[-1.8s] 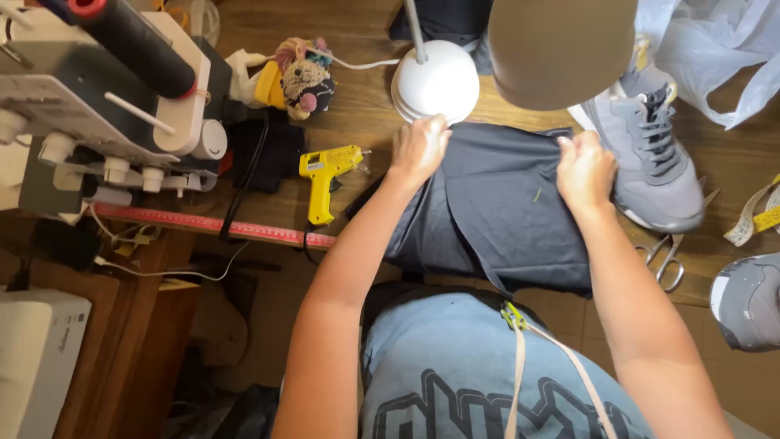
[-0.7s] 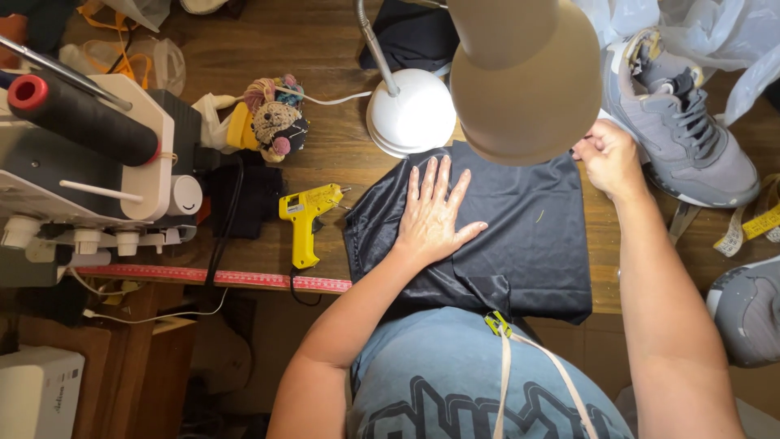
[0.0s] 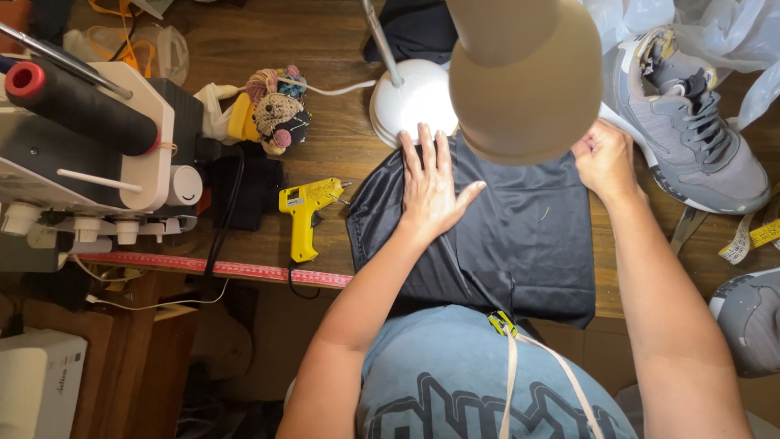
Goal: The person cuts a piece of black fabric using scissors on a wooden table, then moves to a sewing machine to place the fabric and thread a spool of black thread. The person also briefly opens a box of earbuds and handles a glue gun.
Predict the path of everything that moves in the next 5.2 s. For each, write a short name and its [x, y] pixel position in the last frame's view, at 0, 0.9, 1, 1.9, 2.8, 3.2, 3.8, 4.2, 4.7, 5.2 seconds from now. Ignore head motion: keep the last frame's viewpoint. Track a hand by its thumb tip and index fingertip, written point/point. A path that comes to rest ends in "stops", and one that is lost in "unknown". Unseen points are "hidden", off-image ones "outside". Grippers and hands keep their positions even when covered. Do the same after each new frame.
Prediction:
black fabric piece: [487, 232] [470, 168] [471, 174] [473, 181] [509, 213] [497, 216] [533, 215] [521, 195] [518, 202] [500, 209]
left hand: [482, 183]/[438, 132] [456, 239]/[470, 213] [442, 252]/[441, 239] [484, 279]/[487, 270] [497, 276]/[509, 214] [537, 235]/[504, 178] [548, 236]/[575, 180] [592, 284]/[606, 229] [584, 212]/[576, 160] [553, 121]/[548, 92]
right hand: [580, 141]/[591, 152] [522, 225]/[521, 208] [528, 241]/[527, 222] [548, 294]/[542, 290] [562, 271]/[573, 252] [619, 192]/[623, 189] [635, 263]/[640, 255] [623, 277]/[630, 271] [647, 300]/[666, 286] [586, 292]/[620, 260]

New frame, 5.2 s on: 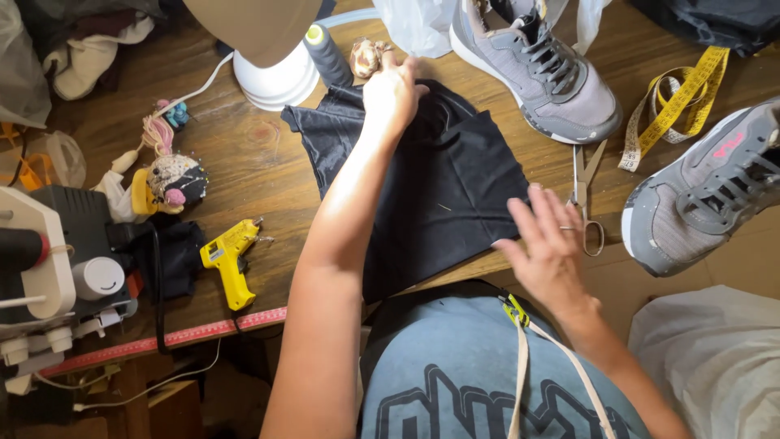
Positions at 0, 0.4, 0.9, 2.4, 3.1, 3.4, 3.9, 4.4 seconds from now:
black fabric piece: [414, 189] [433, 175] [418, 168] [406, 183] [403, 195] [408, 193] [431, 172] [414, 176]
metal scissors: [580, 198] [580, 198] [580, 198] [579, 217] [444, 120] [500, 168] [555, 317] [515, 350]
left hand: [429, 91]/[411, 67] [461, 62]/[460, 49] [383, 192]/[358, 162] [455, 257]/[425, 207] [403, 182]/[358, 150] [419, 188]/[398, 134] [450, 199]/[442, 150] [444, 296]/[426, 202]
right hand: [495, 241]/[513, 202] [465, 264]/[472, 215] [498, 141]/[502, 120] [573, 264]/[583, 225] [446, 167]/[459, 130] [488, 207]/[507, 168] [551, 359]/[544, 339] [519, 387]/[503, 355]

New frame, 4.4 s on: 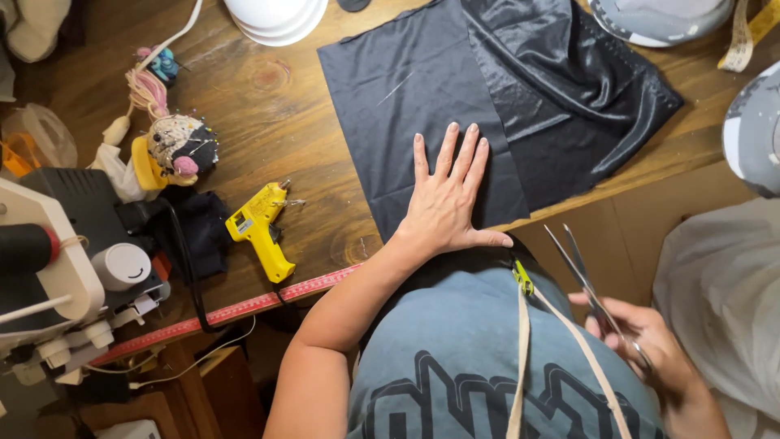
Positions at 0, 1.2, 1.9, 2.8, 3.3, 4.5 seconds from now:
black fabric piece: [469, 110] [465, 120] [465, 111] [457, 111] [455, 114] [450, 117]
metal scissors: [591, 296] [540, 244] [537, 228] [524, 197] [521, 175] [507, 145]
left hand: [514, 248]/[485, 141] [509, 250]/[491, 157] [511, 248]/[489, 157] [511, 241]/[481, 154] [505, 229]/[458, 144] [462, 185]/[409, 136]
right hand: [606, 337]/[575, 302] [535, 281]/[530, 273] [525, 259]/[529, 261] [518, 223]/[522, 238] [523, 194]/[523, 215] [499, 174]/[516, 186]

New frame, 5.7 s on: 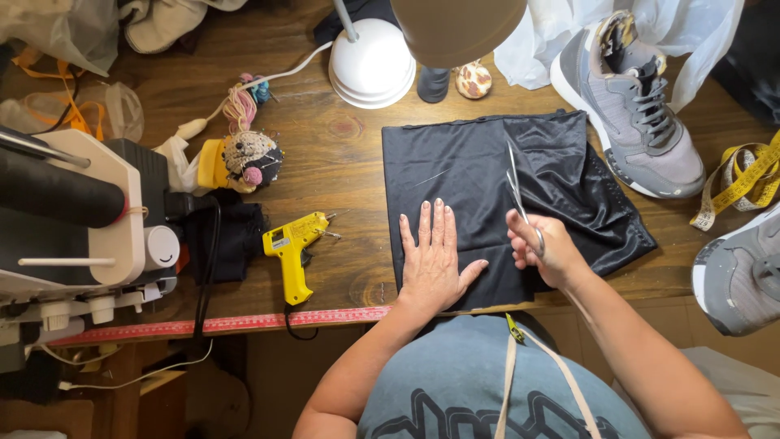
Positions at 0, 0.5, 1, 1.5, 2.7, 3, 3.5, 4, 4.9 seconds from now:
black fabric piece: [481, 207] [480, 212] [475, 213] hidden [452, 230] [448, 228] [455, 223] [471, 227] [489, 233]
metal scissors: [518, 198] [516, 183] [511, 180] [512, 177] [550, 151] [583, 188] [528, 244] [546, 237] [536, 111]
shiny black fabric offcut: hidden hidden hidden hidden [579, 210] [586, 194] [629, 226] stops
right hand: [510, 209]/[508, 236] [509, 192]/[508, 222] [500, 187]/[503, 213] [500, 179]/[504, 205] [517, 163]/[538, 177] [566, 217]/[594, 224] [522, 288]/[543, 264] [560, 277]/[565, 250] [534, 159]/[561, 143]

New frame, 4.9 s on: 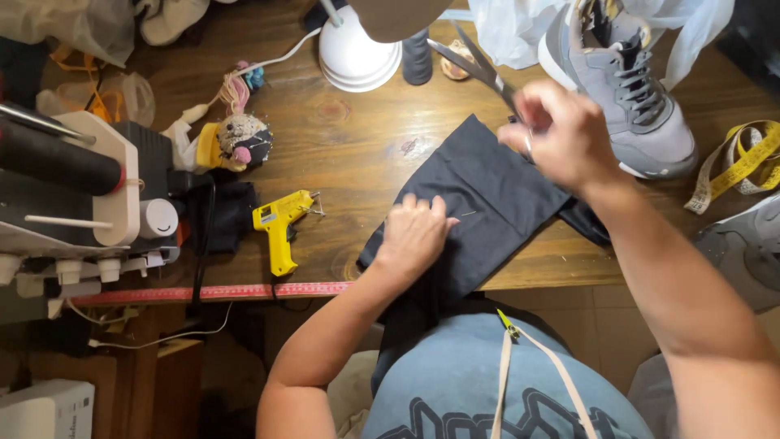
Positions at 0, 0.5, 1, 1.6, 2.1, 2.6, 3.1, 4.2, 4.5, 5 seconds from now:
black fabric piece: [469, 213] [423, 191] [432, 192] [427, 197] [427, 199] [429, 203] [437, 208] [437, 203] [440, 214] [436, 216]
metal scissors: [500, 85] [607, 183] [537, 354] [509, 346] [504, 310] [502, 307] [507, 314] [512, 328] [511, 318] [502, 312]
left hand: [455, 224]/[434, 216] [456, 202]/[415, 164] [473, 277]/[475, 221] [466, 315]/[497, 256] [483, 310]/[491, 237] [484, 305]/[494, 244] [490, 306]/[496, 261] [472, 304]/[498, 261] [480, 323]/[497, 273] [468, 326]/[495, 282]
right hand: [501, 135]/[524, 118] [598, 216]/[623, 195] [558, 398]/[520, 375] [531, 380]/[484, 359] [538, 343]/[477, 324] [534, 338]/[486, 330] [550, 352]/[488, 339] [552, 365]/[499, 356] [556, 353]/[489, 340] [532, 344]/[488, 336]

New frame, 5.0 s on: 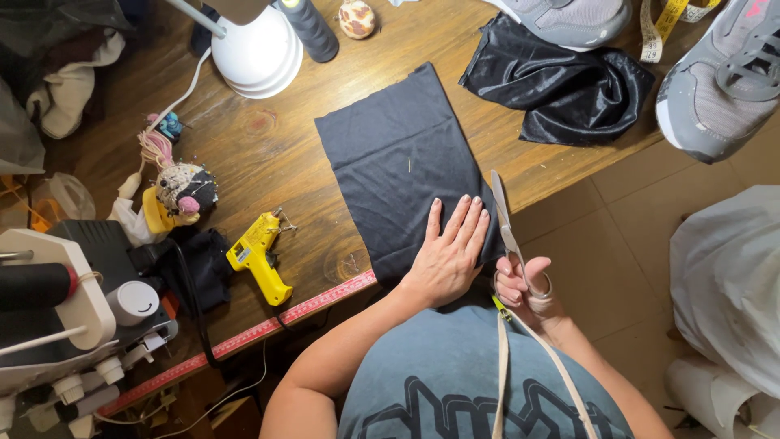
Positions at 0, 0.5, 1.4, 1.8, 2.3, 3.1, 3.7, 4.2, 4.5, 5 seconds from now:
black fabric piece: [405, 177] [417, 184] [417, 188] [419, 191] [422, 193] [421, 192] [419, 190] stops
metal scissors: [509, 241] [510, 237] [506, 229] [507, 235] [509, 224] [507, 224] [505, 203] [505, 196] [500, 171] [493, 158]
left hand: [481, 269]/[486, 214] [503, 282]/[491, 220] [492, 232]/[472, 174] [475, 239]/[475, 186] [484, 251]/[484, 205] [492, 211]/[470, 158] [491, 217]/[472, 163] stops
right hand: [549, 259]/[505, 270] [555, 250]/[497, 262] [554, 253]/[492, 256] [541, 262]/[501, 267] [553, 242]/[495, 253] [545, 244]/[498, 252] [552, 214]/[499, 230] [542, 210]/[503, 226] [544, 176]/[489, 199] [528, 160]/[488, 187]

